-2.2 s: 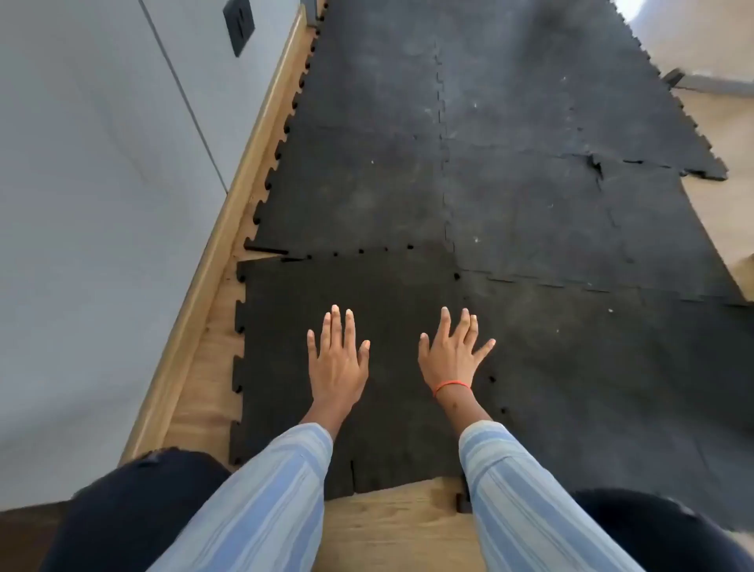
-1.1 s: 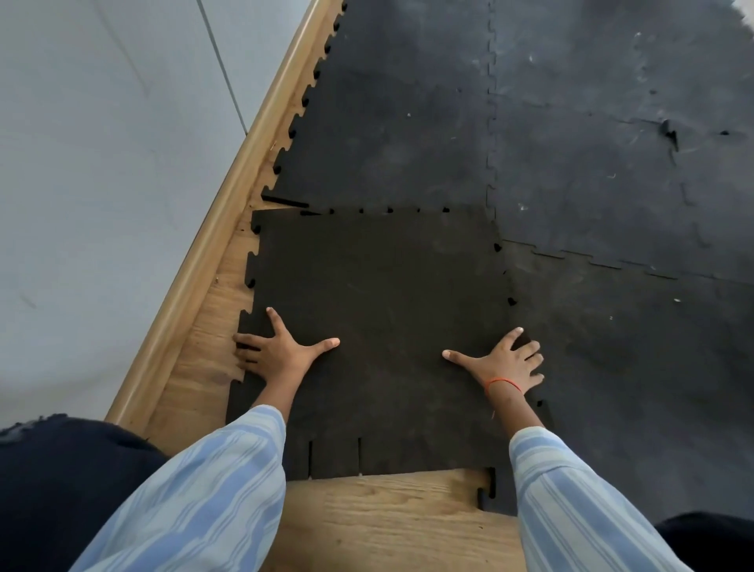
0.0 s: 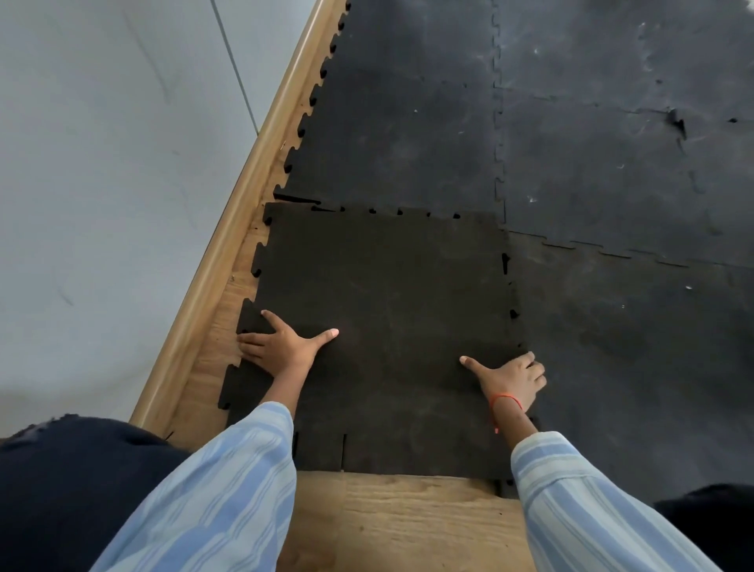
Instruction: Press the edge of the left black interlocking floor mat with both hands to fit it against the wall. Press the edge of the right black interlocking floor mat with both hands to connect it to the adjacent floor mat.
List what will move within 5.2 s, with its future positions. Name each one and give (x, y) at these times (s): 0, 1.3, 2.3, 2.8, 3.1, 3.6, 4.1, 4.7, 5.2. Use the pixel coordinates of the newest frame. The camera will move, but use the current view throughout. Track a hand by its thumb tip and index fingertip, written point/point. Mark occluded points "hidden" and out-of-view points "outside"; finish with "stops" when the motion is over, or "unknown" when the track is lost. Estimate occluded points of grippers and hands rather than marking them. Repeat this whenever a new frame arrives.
black interlocking floor mat tile: (377, 335) (366, 337) (360, 335) (359, 327) (360, 327) (358, 323) stops
left hand: (335, 329)/(260, 310) (318, 328)/(246, 307) (402, 328)/(349, 298) (431, 338)/(381, 301) (431, 338)/(380, 300) (435, 335)/(393, 294) (443, 348)/(427, 310) stops
right hand: (464, 355)/(534, 356) (446, 376)/(520, 376) (451, 377)/(509, 368) (469, 409)/(513, 397) (469, 411)/(515, 406) (465, 399)/(516, 396) (455, 382)/(503, 371) (481, 397)/(515, 386) (511, 395)/(517, 385)

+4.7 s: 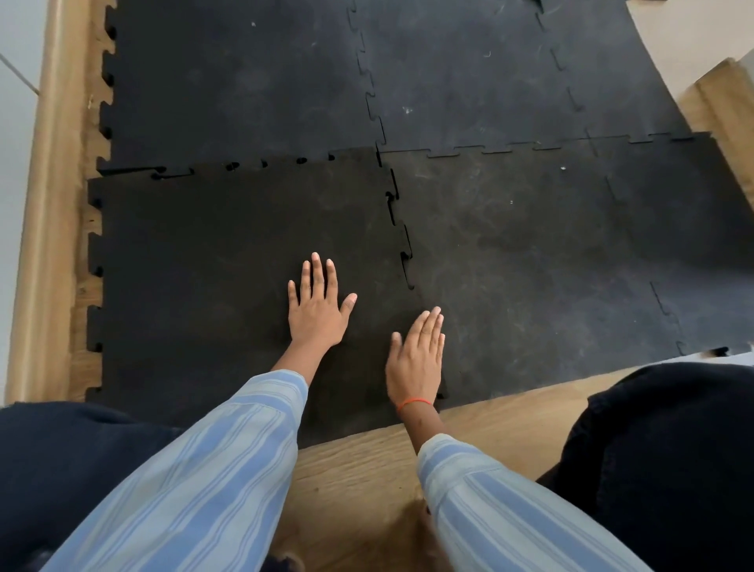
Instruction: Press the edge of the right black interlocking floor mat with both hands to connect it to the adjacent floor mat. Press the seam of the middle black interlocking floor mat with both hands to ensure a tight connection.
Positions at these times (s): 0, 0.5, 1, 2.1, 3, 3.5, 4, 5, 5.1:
black interlocking floor mat tile: (251, 296) (249, 295) (247, 299) (254, 307) (264, 307) (262, 305) (257, 300) stops
left hand: (351, 293)/(326, 260) (351, 291)/(326, 260) (354, 287)/(330, 255) (187, 276)/(89, 313) (162, 274)/(76, 301) (194, 292)/(95, 296) (302, 277)/(240, 262) (313, 282)/(273, 257) (314, 283)/(275, 257)
right hand: (398, 331)/(426, 309) (425, 318)/(430, 307) (424, 320)/(426, 310) (384, 301)/(427, 286) (383, 298)/(426, 290) (386, 297)/(427, 288) (369, 303)/(405, 273) (350, 223)/(386, 191) (347, 223)/(386, 191)

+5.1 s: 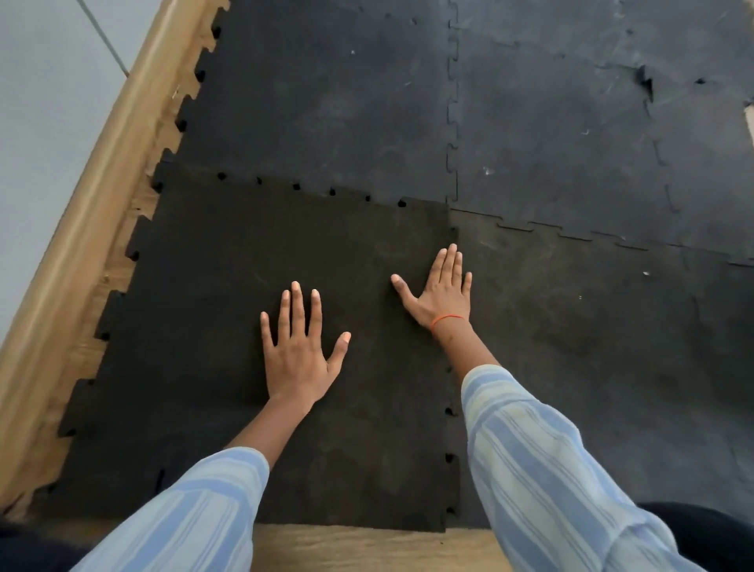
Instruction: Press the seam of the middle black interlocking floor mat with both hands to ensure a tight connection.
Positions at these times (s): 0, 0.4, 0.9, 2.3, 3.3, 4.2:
black interlocking floor mat tile: (280, 336) (281, 346) (286, 348) (303, 346) (276, 339) (285, 343)
left hand: (344, 335)/(311, 295) (349, 325)/(312, 274) (356, 315)/(309, 249) (276, 224)/(210, 175) (349, 394)/(301, 351) (351, 368)/(308, 314)
right hand: (396, 278)/(446, 252) (388, 248)/(425, 215) (367, 251)/(386, 219) (393, 243)/(419, 215) (403, 412)/(447, 387) (396, 363)/(435, 332)

